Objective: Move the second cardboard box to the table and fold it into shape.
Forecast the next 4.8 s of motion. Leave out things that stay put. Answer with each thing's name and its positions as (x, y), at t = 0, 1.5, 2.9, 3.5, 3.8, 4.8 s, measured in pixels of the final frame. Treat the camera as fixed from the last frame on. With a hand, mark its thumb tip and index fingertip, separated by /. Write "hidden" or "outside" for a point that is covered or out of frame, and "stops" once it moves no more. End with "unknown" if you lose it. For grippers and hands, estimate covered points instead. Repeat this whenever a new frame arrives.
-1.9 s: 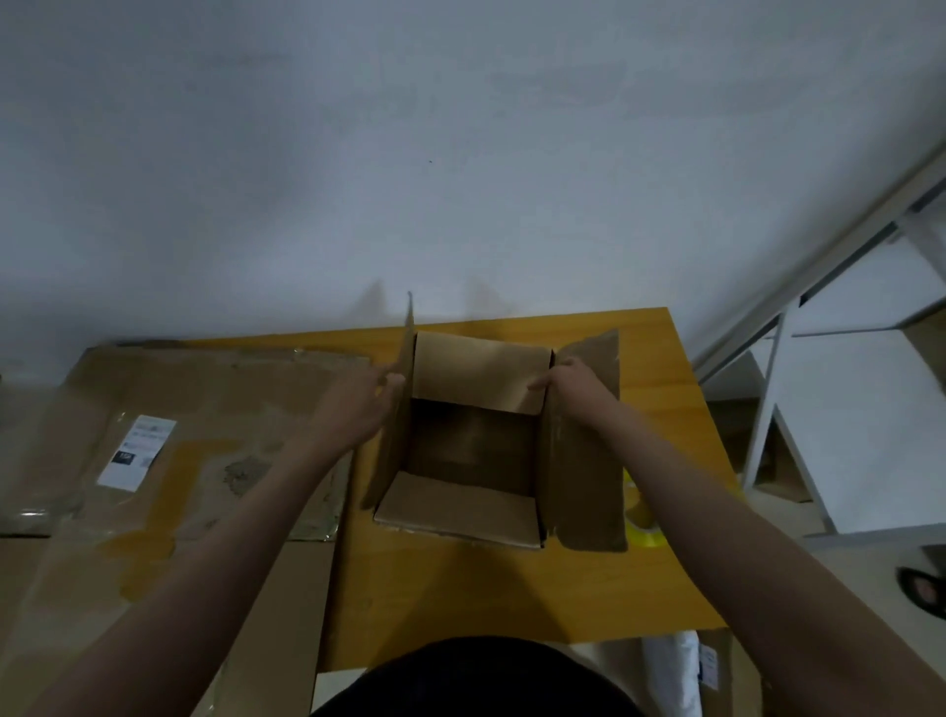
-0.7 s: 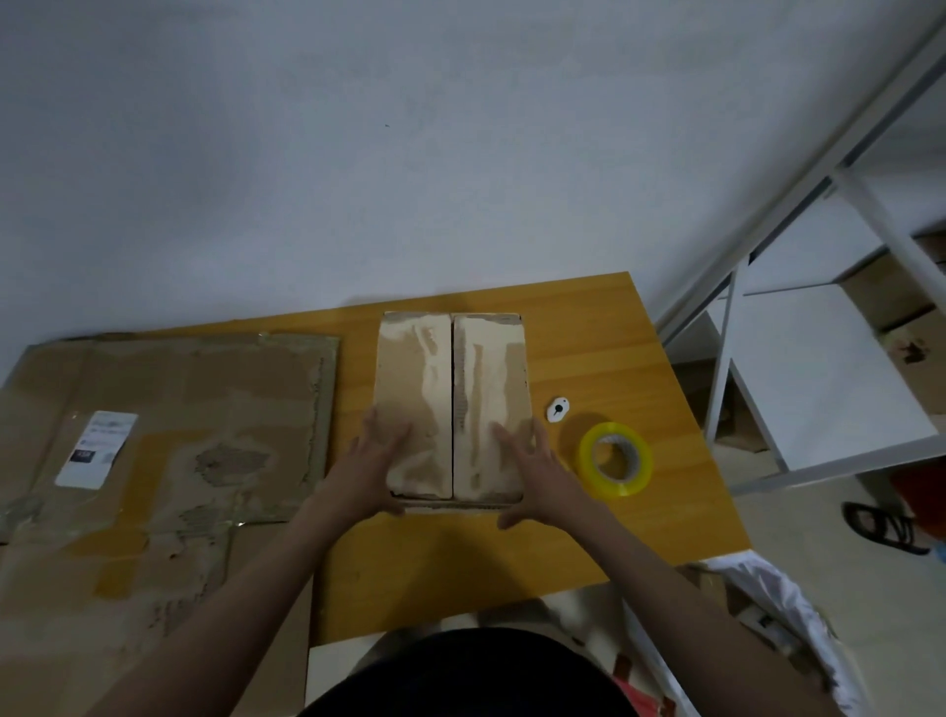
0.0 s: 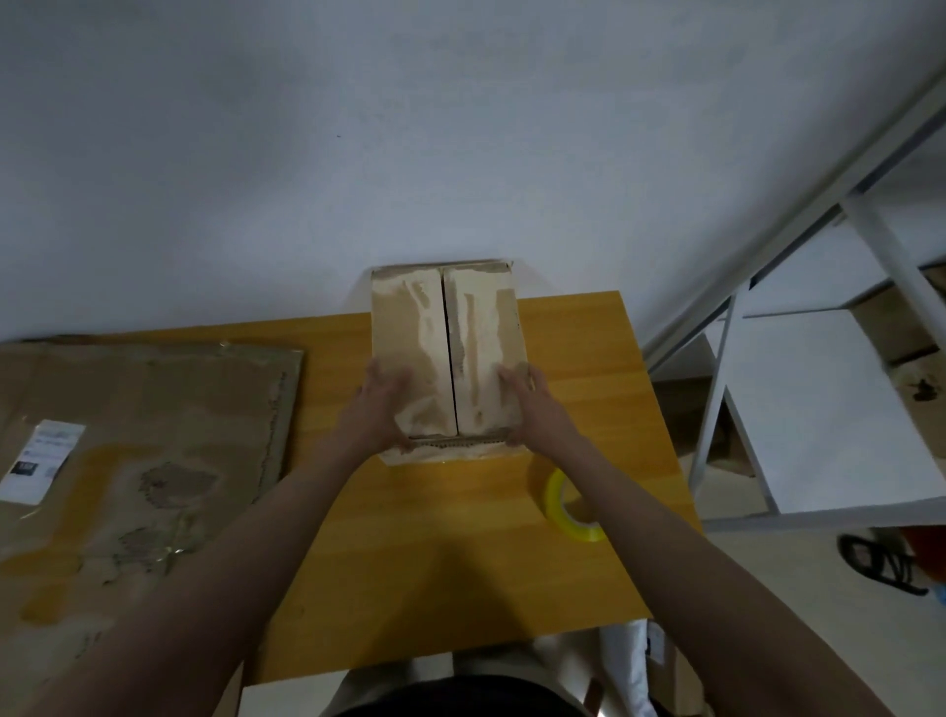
large cardboard box: (111, 510) (111, 510) (90, 531) (66, 539) (70, 539) outside
left hand: (414, 450)/(407, 369) (212, 500)/(191, 461) (146, 590)/(144, 553) (186, 547)/(163, 534) (150, 544)/(143, 535) outside
right hand: (513, 441)/(502, 367) (318, 445)/(308, 408) (245, 552)/(248, 535) (186, 522)/(177, 530) (217, 560)/(243, 537) outside

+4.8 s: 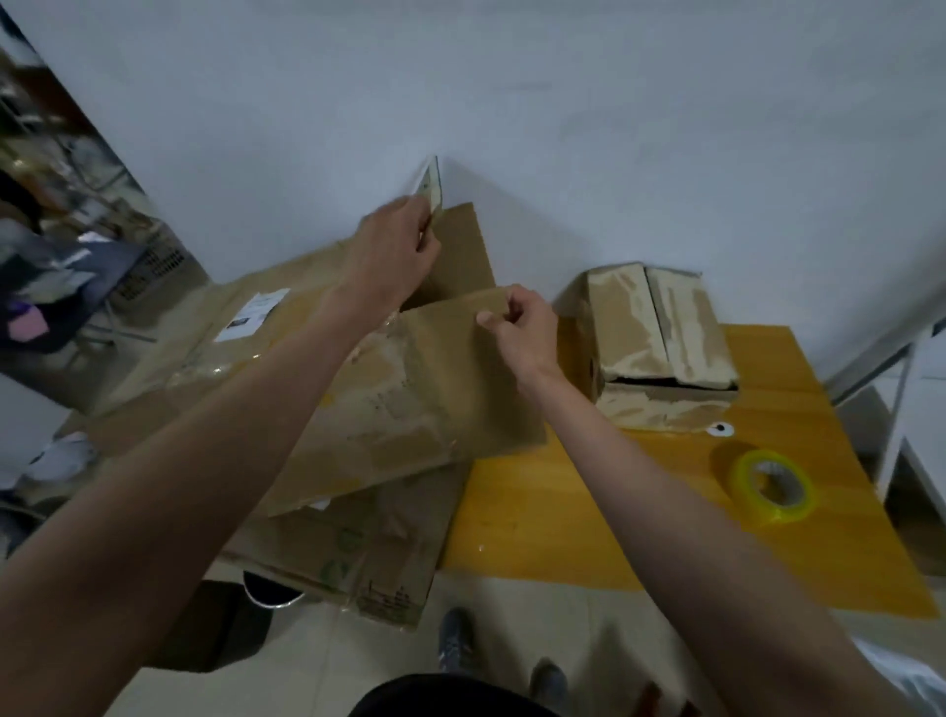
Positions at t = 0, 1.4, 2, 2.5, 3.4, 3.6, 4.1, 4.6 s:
large cardboard box: (347, 377) (493, 368) (500, 354) (498, 358) (483, 358) (482, 348) stops
left hand: (423, 233)/(419, 238) (331, 237)/(319, 253) (320, 248)/(304, 225) (301, 284)/(272, 261) (427, 290)/(350, 177) (448, 247)/(382, 133) (456, 301)/(410, 223) (443, 303)/(407, 219)
right hand: (479, 315)/(497, 323) (448, 259)/(436, 222) (618, 199)/(624, 241) (683, 226)/(670, 211) (536, 294)/(516, 285) (520, 299)/(512, 286) (560, 280)/(549, 265) (560, 197)/(548, 158)

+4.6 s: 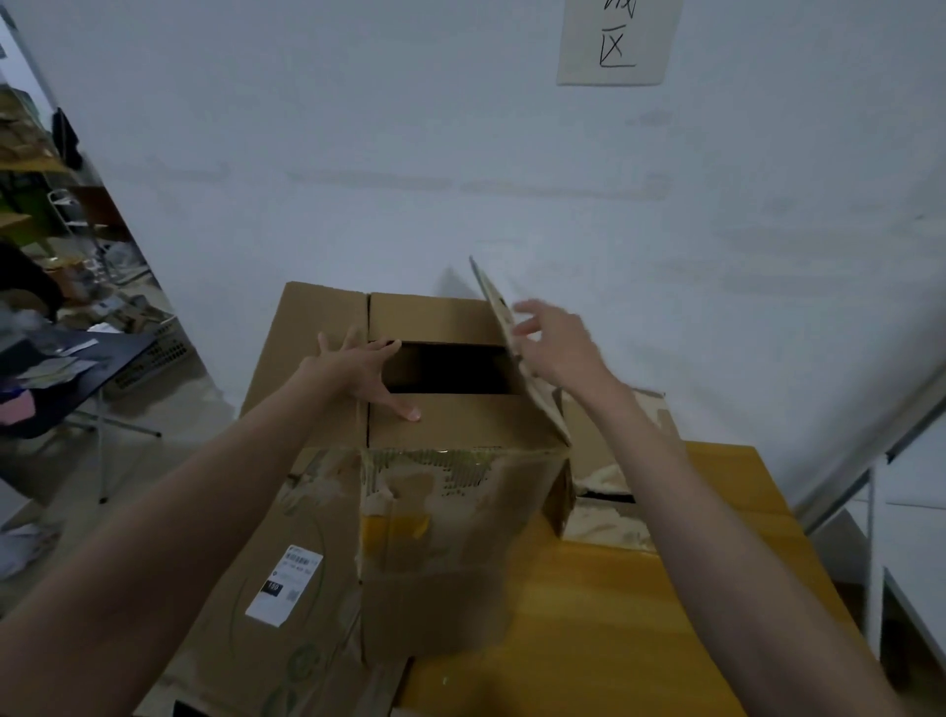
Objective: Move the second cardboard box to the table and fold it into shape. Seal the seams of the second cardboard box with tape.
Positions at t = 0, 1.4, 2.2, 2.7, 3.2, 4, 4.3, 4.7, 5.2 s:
large cardboard box: (451, 458) (439, 461) (510, 442) (516, 440) (517, 438) (510, 433) stops
yellow tape roll: (745, 617) (745, 617) (745, 617) (745, 617) (745, 617) (745, 617) (745, 617) (755, 609) (770, 584)
left hand: (420, 416)/(396, 340) (436, 399)/(387, 355) (504, 385)/(460, 345) (506, 466)/(463, 389) (513, 443)/(495, 378) (751, 504)/(744, 459) (742, 566)/(731, 525) (692, 586)/(681, 552) (731, 535)/(739, 517)
right hand: (522, 335)/(513, 304) (488, 406)/(507, 391) (559, 387)/(582, 372) (555, 455)/(585, 428) (539, 445)/(568, 405) (784, 532)/(798, 495) (796, 605)/(799, 573) (740, 640)/(742, 614) (783, 624)/(779, 595)

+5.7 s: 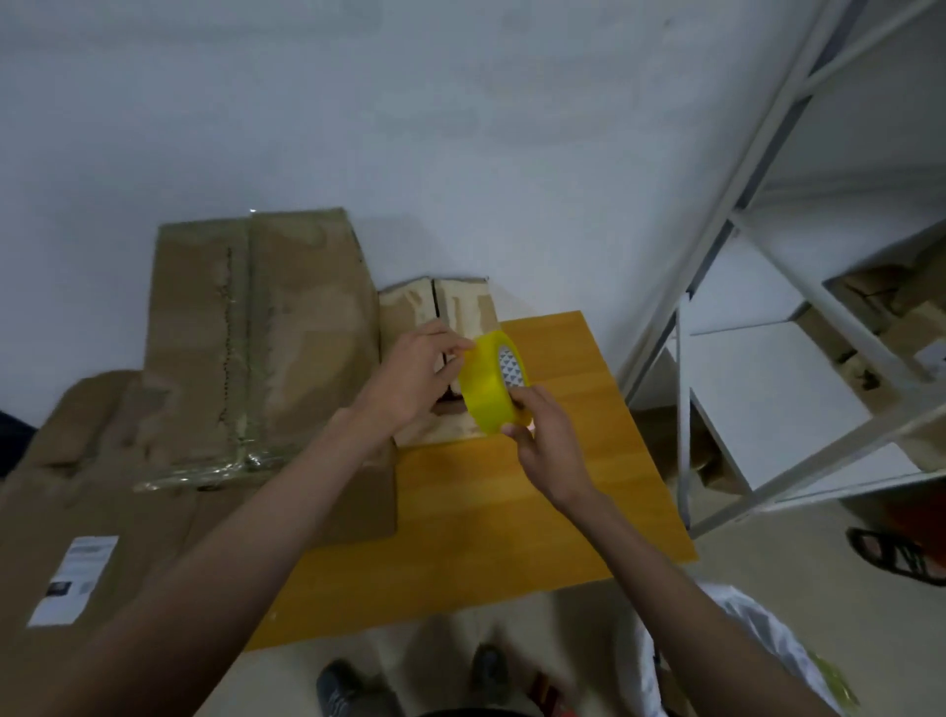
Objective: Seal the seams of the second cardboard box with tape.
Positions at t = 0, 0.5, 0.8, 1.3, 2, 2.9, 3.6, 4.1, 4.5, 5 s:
yellow tape roll: (495, 381) (362, 343) (270, 321) (210, 312) (215, 283) (219, 264) (207, 254) (191, 297) (207, 312) (204, 347)
left hand: (458, 356)/(471, 345) (311, 320)/(317, 317) (202, 272)/(219, 269) (182, 210)/(171, 204) (226, 182)/(217, 174) (255, 217)/(251, 217) (254, 219)/(257, 218) (232, 216)/(256, 205) (220, 288)/(244, 239) (223, 291)/(248, 241)
right hand: (503, 423)/(503, 396) (371, 382)/(373, 350) (270, 336)/(278, 313) (184, 276)/(210, 302) (186, 247)/(212, 262) (183, 217)/(211, 242) (154, 276)/(207, 243) (151, 298)/(185, 260) (157, 341)/(208, 301) (168, 353)/(199, 343)

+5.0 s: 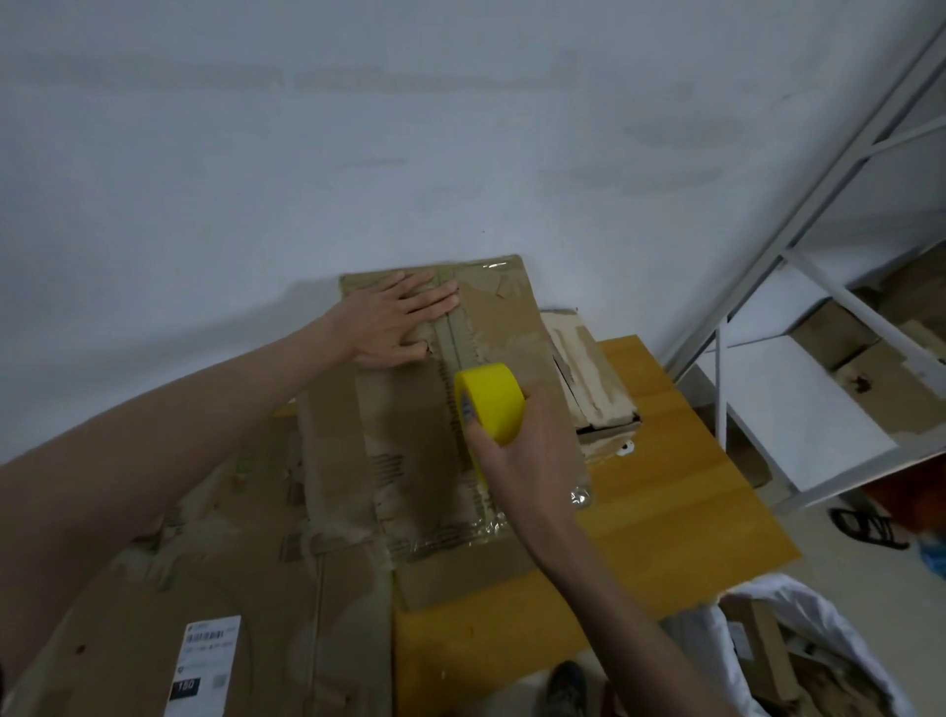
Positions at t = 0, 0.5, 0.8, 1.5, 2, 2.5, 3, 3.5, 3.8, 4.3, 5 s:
yellow tape roll: (489, 409) (493, 416) (502, 465) (519, 504) (527, 538) (535, 610) (512, 601) (503, 584) stops
left hand: (430, 342)/(456, 291) (444, 416)/(470, 355) (446, 414)/(469, 350) (457, 462)/(482, 390) (478, 549)/(513, 440) (473, 543)/(507, 435) (473, 545)/(507, 432) (499, 523)/(512, 430) (557, 487)/(549, 428) (681, 465)/(671, 430) (630, 470)/(624, 446)
right hand: (467, 420)/(503, 408) (468, 452)/(511, 424) (474, 492)/(508, 467) (497, 518)/(518, 497) (507, 535)/(517, 531) (525, 590)/(520, 607) (497, 596)/(493, 613) (529, 561)/(520, 568) (594, 517)/(591, 517) (696, 466)/(698, 452) (642, 468)/(621, 447)

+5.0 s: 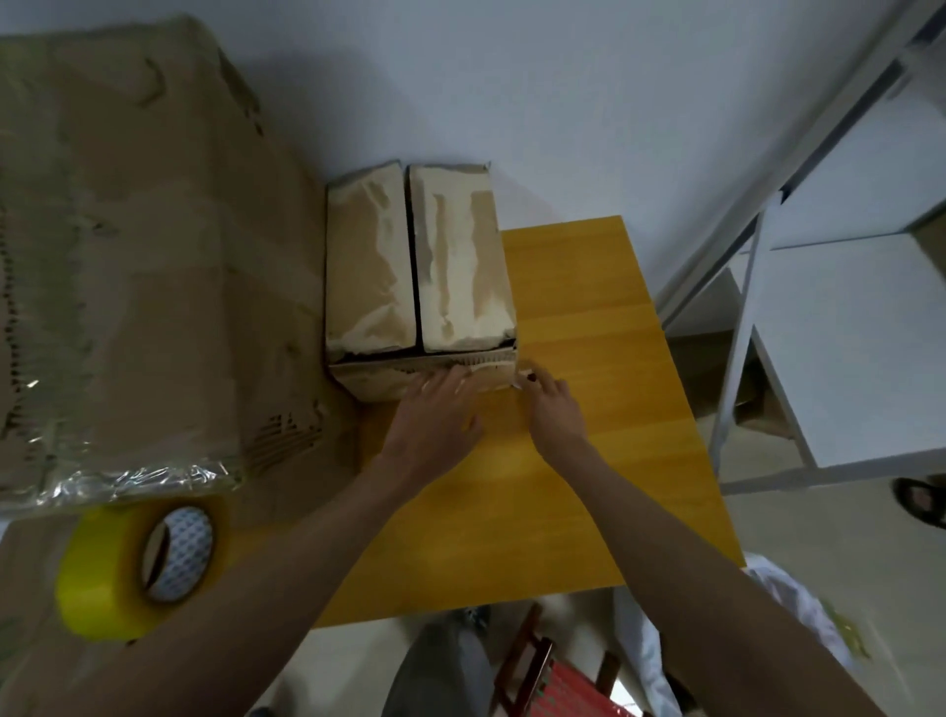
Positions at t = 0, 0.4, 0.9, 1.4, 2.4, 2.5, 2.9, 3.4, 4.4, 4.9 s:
yellow tape roll: (140, 566) (140, 566) (140, 566) (134, 555) (122, 614) (118, 606) (141, 590) (130, 594) (131, 631) (172, 682)
small white cutter: (526, 378) (512, 496) (297, 595) (49, 622) (185, 537) (241, 544) (369, 578) hidden hidden (238, 706)
left hand: (475, 416)/(479, 381) (448, 485)/(455, 457) (194, 714)/(214, 670) (89, 624)/(54, 553) (44, 655)/(32, 554) (39, 652)/(27, 550) (75, 625)/(63, 541) (65, 629)/(53, 545) (76, 638)/(52, 584) (121, 631)/(117, 634)
right hand: (542, 410)/(521, 377) (523, 502)/(522, 482) (295, 613)/(299, 576) (34, 630)/(42, 602) (224, 559)/(188, 530) (243, 560)/(243, 534) (379, 579)/(373, 565) (242, 540)/(224, 520) (71, 593)/(95, 567) (111, 642)/(142, 574)

